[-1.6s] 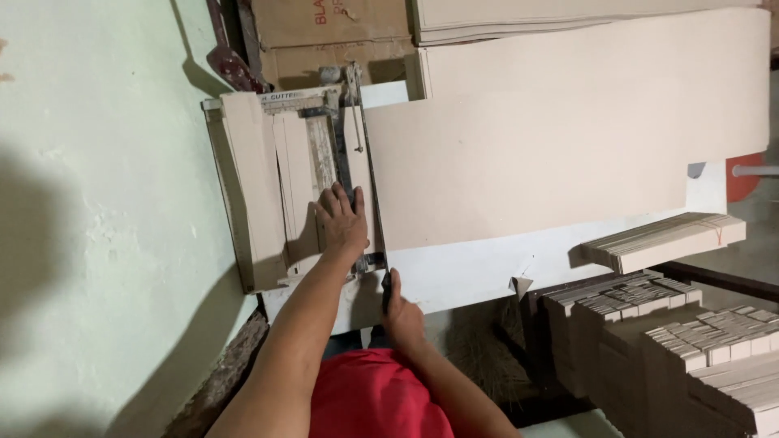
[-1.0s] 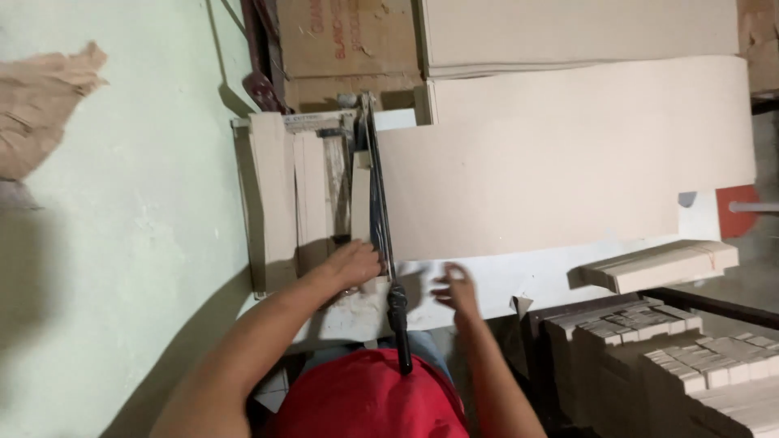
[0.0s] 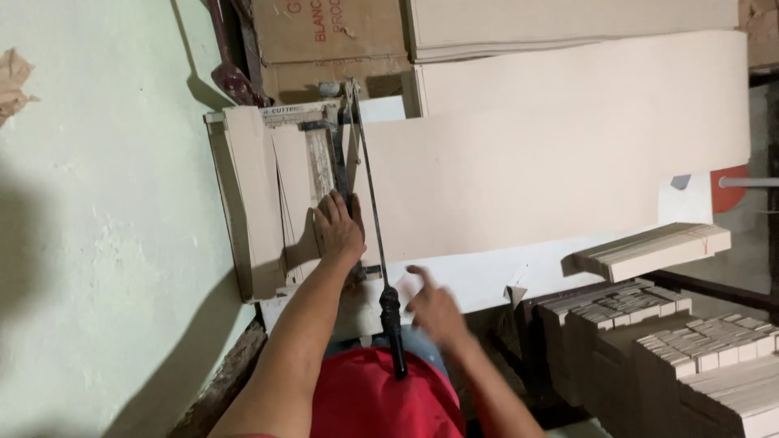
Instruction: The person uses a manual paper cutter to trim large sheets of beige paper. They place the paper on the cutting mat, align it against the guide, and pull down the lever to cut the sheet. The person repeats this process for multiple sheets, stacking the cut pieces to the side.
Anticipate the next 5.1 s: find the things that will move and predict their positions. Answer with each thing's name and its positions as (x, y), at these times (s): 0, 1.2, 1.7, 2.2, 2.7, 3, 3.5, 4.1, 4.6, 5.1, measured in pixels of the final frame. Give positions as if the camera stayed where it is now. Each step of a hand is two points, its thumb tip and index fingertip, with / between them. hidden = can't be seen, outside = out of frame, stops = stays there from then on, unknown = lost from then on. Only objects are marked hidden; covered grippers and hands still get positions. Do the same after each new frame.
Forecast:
paper cutter lever with black handle: (380, 246) (380, 246) (380, 246) (372, 217) (383, 245) (383, 245) (383, 245) (380, 226) (379, 230) (381, 243)
large beige paper sheet: (509, 176) (524, 197) (506, 173) (506, 173) (506, 173) (506, 188) (497, 171) (497, 171) (497, 171) (509, 173)
beige paper strip: hidden hidden hidden (357, 183) (348, 202) (312, 199) (310, 193) (310, 193) (310, 193) hidden
beige paper strip: hidden hidden hidden hidden hidden hidden hidden (359, 182) (359, 182) (310, 202)
left hand: (358, 244)/(345, 215) (328, 260)/(332, 249) (364, 241)/(346, 200) (362, 242)/(354, 191) (356, 225)/(349, 233) (328, 250)/(332, 243) (376, 244)/(353, 194) (366, 245)/(357, 191) (374, 243)/(368, 200) (324, 264)/(324, 266)
right hand: (399, 287)/(407, 272) (469, 251)/(467, 260) (428, 245)/(428, 258) (383, 309)/(390, 275) (456, 237)/(473, 244) (465, 249)/(468, 259) (421, 252)/(420, 263) (382, 310)/(393, 278) (377, 318)/(396, 281) (469, 231)/(475, 243)

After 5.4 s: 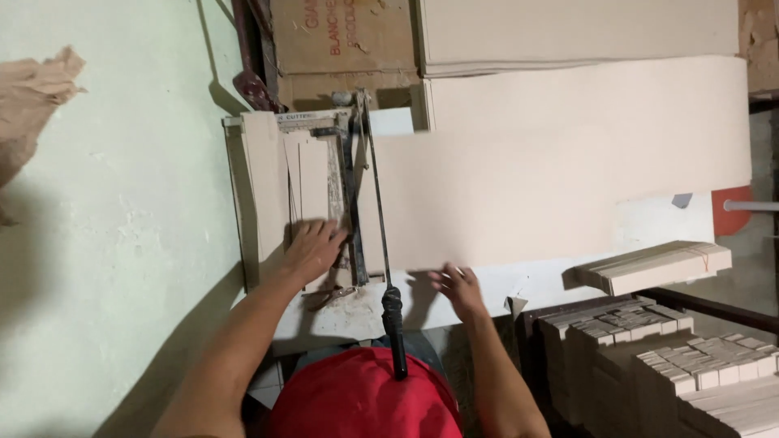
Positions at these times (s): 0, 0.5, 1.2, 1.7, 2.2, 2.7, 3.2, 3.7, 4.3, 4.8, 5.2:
paper cutter lever with black handle: (385, 249) (385, 249) (384, 243) (384, 251) (384, 251) (381, 230) (385, 248) (385, 248) (382, 234) (379, 221) (384, 250)
large beige paper sheet: (491, 197) (492, 186) (492, 186) (501, 207) (482, 190) (482, 190) (482, 190) (471, 196) (477, 188) stops
beige paper strip: hidden hidden (367, 193) (315, 208) (311, 203) (311, 203) (311, 203) hidden hidden hidden hidden
beige paper strip: hidden hidden hidden hidden hidden (366, 195) (363, 206) (313, 199) (313, 199) (313, 199) hidden
beige paper strip: hidden hidden hidden hidden hidden hidden hidden hidden hidden (366, 189) (363, 208)
left hand: (341, 249)/(344, 234) (367, 252)/(353, 210) (370, 250)/(371, 235) (338, 260)/(341, 252) (369, 254)/(356, 212) (368, 256)/(361, 206) (377, 266)/(368, 272) (355, 251)/(355, 236) (368, 252)/(363, 198) (369, 249)/(362, 201) (377, 246)/(370, 241)
right hand: (451, 264)/(452, 268) (405, 286)/(415, 270) (390, 313)/(410, 283) (473, 258)/(475, 270) (432, 259)/(432, 269) (388, 318)/(395, 283) (430, 277)/(434, 279) (446, 264)/(444, 267) (375, 325)/(394, 284) (386, 319)/(396, 282) (445, 262)/(452, 265)

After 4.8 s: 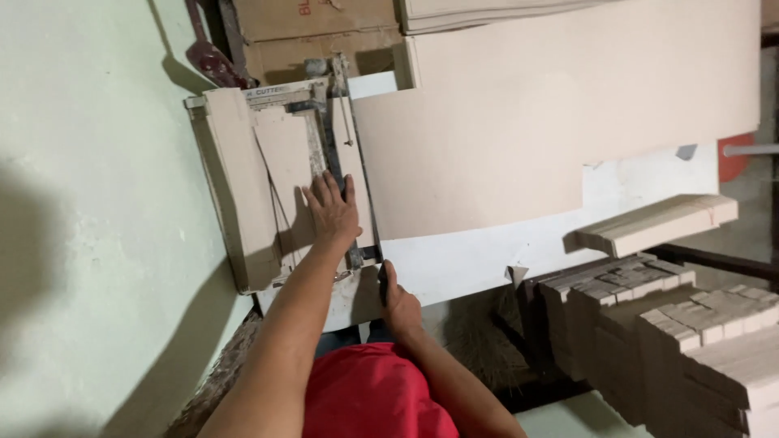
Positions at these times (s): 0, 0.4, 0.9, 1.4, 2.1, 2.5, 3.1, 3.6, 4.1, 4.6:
paper cutter lever with black handle: (369, 201) (376, 233) (376, 233) (376, 227) (368, 208) (373, 231) stops
large beige paper sheet: (471, 155) (471, 155) (458, 171) (462, 163) (462, 163) (462, 163) (484, 171) (579, 176) (514, 154) (461, 186)
beige paper strip: (352, 168) (350, 189) (296, 183) (296, 183) (296, 183) hidden hidden hidden hidden hidden
beige paper strip: hidden hidden hidden hidden (352, 172) (353, 190) (296, 189) stops
left hand: (360, 232)/(348, 181) (368, 229)/(360, 225) (344, 231)/(345, 206) (356, 234)/(346, 180) (358, 232)/(348, 180) (370, 245)/(358, 251) (326, 227)/(312, 214) (330, 237)/(312, 208) (348, 274)/(334, 245) (348, 265)/(341, 238)
right hand: (383, 303)/(390, 265) (441, 241)/(448, 243) (445, 243)/(446, 247) (374, 293)/(398, 253) (385, 296)/(390, 264) (407, 273)/(413, 255) (521, 221)/(529, 223) (702, 129)/(697, 137) (517, 215)/(547, 220) (456, 256)/(468, 251)

